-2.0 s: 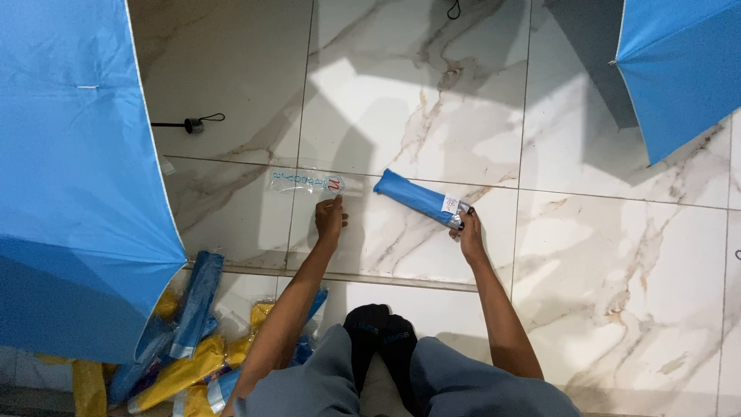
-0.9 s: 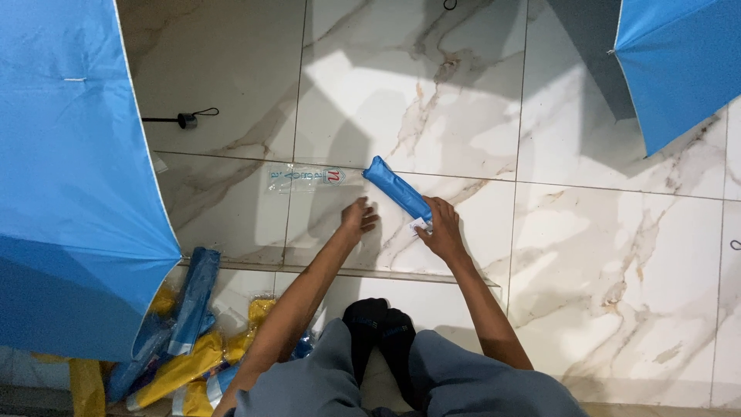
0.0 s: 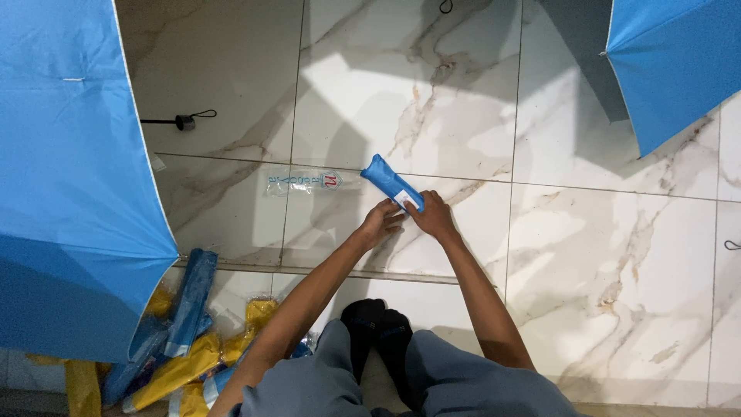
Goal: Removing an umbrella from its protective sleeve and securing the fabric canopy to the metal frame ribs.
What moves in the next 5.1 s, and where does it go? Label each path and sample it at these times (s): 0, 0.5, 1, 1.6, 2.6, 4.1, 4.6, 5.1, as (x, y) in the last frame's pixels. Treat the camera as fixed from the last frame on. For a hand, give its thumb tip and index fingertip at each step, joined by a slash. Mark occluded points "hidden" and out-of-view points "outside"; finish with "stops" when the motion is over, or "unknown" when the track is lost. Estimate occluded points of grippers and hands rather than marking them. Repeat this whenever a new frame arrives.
folded blue umbrella: (393, 185) (399, 194) (401, 197) (402, 199) (406, 203) (394, 220) (396, 213) (390, 205)
clear printed plastic sleeve: (308, 182) (308, 182) (308, 182) (303, 163) (332, 156) (338, 143) (332, 136) (340, 127)
left hand: (395, 203)/(395, 199) (380, 197)/(388, 203) (351, 178)/(328, 202) (334, 173)/(328, 185) (349, 174)/(348, 173) (351, 159)/(355, 161) (352, 160)/(353, 153) (362, 165)/(356, 146)
right hand: (405, 204)/(420, 198) (405, 202)/(412, 202) (406, 201)/(407, 206) (407, 205)/(410, 207) (410, 208)/(412, 210) (407, 228)/(406, 227) (408, 222)/(405, 224) (398, 219)/(398, 217)

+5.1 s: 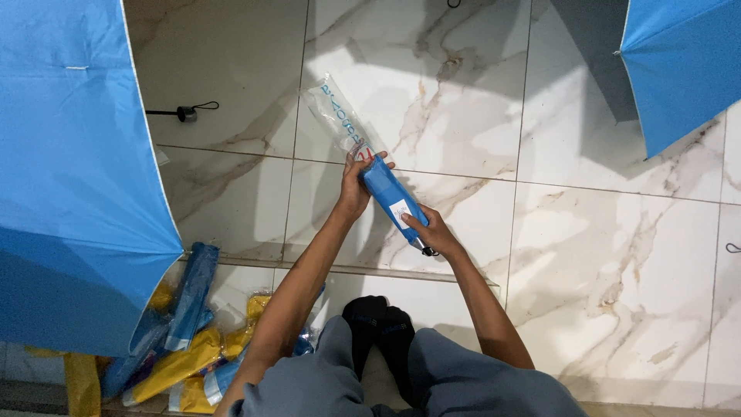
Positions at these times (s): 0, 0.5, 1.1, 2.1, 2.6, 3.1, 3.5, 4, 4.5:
folded blue umbrella: (394, 202) (392, 198) (392, 193) (387, 187) (380, 183) (372, 182) stops
clear printed plastic sleeve: (346, 122) (359, 128) (368, 135) (365, 149) (365, 157) (359, 157) (364, 164) (367, 167) (360, 164)
left hand: (367, 161)/(362, 141) (380, 167)/(387, 157) (390, 176)/(395, 164) (393, 183)/(391, 164) (383, 176)/(395, 169) (372, 171)/(380, 166) (374, 174)/(388, 171) (371, 173)/(385, 171) (355, 163)/(376, 163)
right hand: (402, 216)/(401, 215) (398, 209)/(397, 213) (400, 205)/(396, 211) (400, 206)/(401, 202) (395, 210)/(404, 193) (390, 236)/(386, 207) (394, 228)/(390, 201) stops

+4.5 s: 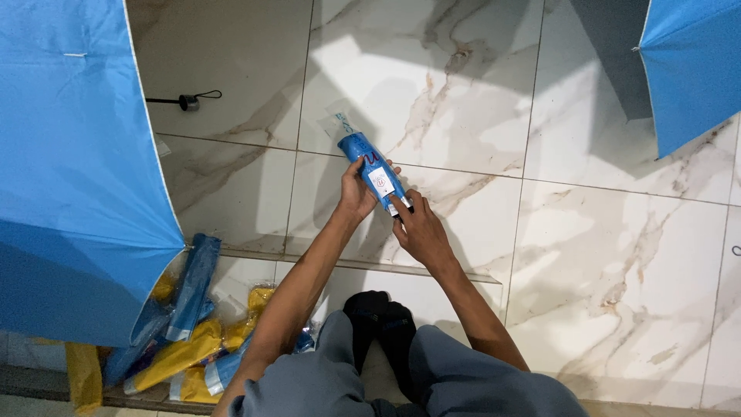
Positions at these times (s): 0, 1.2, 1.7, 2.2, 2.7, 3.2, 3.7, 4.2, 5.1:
clear printed plastic sleeve: (365, 158) (377, 156) (374, 159) (377, 163) (381, 167) (379, 168) (378, 169) (378, 170) (374, 177)
left hand: (359, 157)/(380, 157) (380, 164)/(398, 162) (377, 165)/(391, 163) (381, 167)/(396, 166) (385, 173)/(399, 171) (386, 175)/(404, 178) (385, 177)/(400, 179) (377, 175)/(399, 180) (376, 185)/(388, 192)
right hand: (398, 222)/(393, 195) (405, 225)/(395, 187) (400, 221)/(393, 192) (399, 220)/(394, 195) (398, 219)/(396, 198) (406, 217)/(400, 199) (406, 216)/(404, 194) (406, 218)/(403, 203) (390, 215)/(385, 222)

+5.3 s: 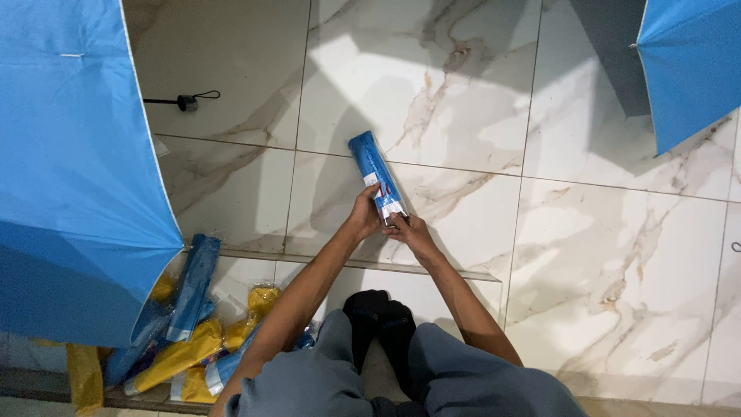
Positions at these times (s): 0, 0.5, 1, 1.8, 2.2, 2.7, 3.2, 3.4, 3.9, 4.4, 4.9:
folded blue umbrella: (376, 176) (382, 185) (415, 179) (438, 172) (437, 171) (423, 171) (423, 169) (422, 166) (457, 175) (537, 223) (600, 310)
clear printed plastic sleeve: (376, 176) (382, 185) (415, 179) (438, 172) (437, 171) (423, 171) (423, 169) (422, 166) (457, 175) (537, 223) (600, 310)
left hand: (376, 182)/(388, 188) (343, 159)/(359, 165) (361, 169)/(374, 171) (382, 168)/(390, 171) (379, 164)/(389, 174) (354, 158)/(378, 168) (375, 170)/(379, 166) (375, 169)/(375, 162) (405, 163)/(407, 155) (492, 175)/(484, 165) (566, 252)/(564, 233)
right hand: (392, 212)/(388, 220) (411, 214)/(407, 221) (472, 183)/(455, 190) (511, 157)/(488, 152) (510, 157)/(486, 155) (496, 156)/(473, 161) (494, 157)/(470, 164) (494, 158)/(471, 165) (524, 186)/(499, 185) (572, 266)/(549, 257) (590, 362)/(564, 344)

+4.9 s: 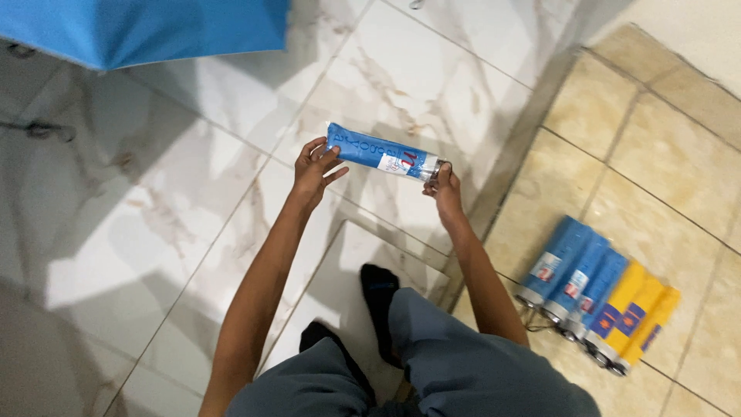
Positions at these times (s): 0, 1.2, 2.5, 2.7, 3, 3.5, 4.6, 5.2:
folded blue umbrella: (381, 154) (543, 241) (550, 246) (545, 245) (552, 237) stops
clear printed plastic sleeve: (381, 154) (543, 241) (550, 246) (545, 245) (552, 237) stops
left hand: (336, 152)/(326, 142) (514, 227)/(511, 197) (521, 251)/(506, 227) (515, 246)/(504, 233) (473, 209)/(467, 195) (390, 144)/(387, 130) (380, 122)/(386, 69) (388, 105)/(397, 51)
right hand: (446, 164)/(429, 176) (490, 267)/(506, 252) (499, 270)/(516, 255) (493, 257)/(506, 253) (465, 235)/(476, 226) (407, 161)/(419, 142) (386, 122)/(403, 82) (396, 88)/(405, 61)

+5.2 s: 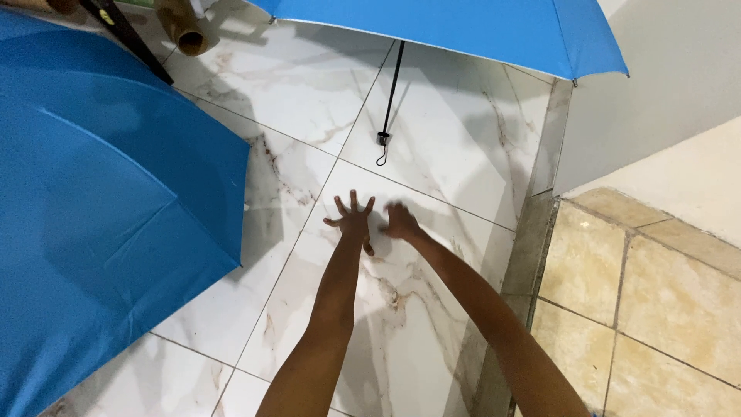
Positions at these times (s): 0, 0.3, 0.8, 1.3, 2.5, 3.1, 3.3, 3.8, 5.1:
open blue umbrella with silver lining: (446, 25) (446, 25) (430, 43) (424, 73) (459, 91) (448, 103) (454, 106) (464, 112) (331, 278)
left hand: (370, 255)/(373, 197) (369, 256)/(372, 199) (368, 256)/(372, 201) (369, 253)/(358, 219) (377, 230)/(363, 205) (396, 222)/(396, 213) (393, 227)/(393, 215) (373, 231)/(363, 202) (334, 219)/(343, 210)
right hand: (376, 233)/(382, 203) (374, 215)/(380, 166) (373, 213)/(375, 189) (384, 217)/(383, 196) (393, 202)/(409, 204) (403, 182)/(406, 190) (414, 180)/(403, 180) (450, 179)/(437, 141) outside

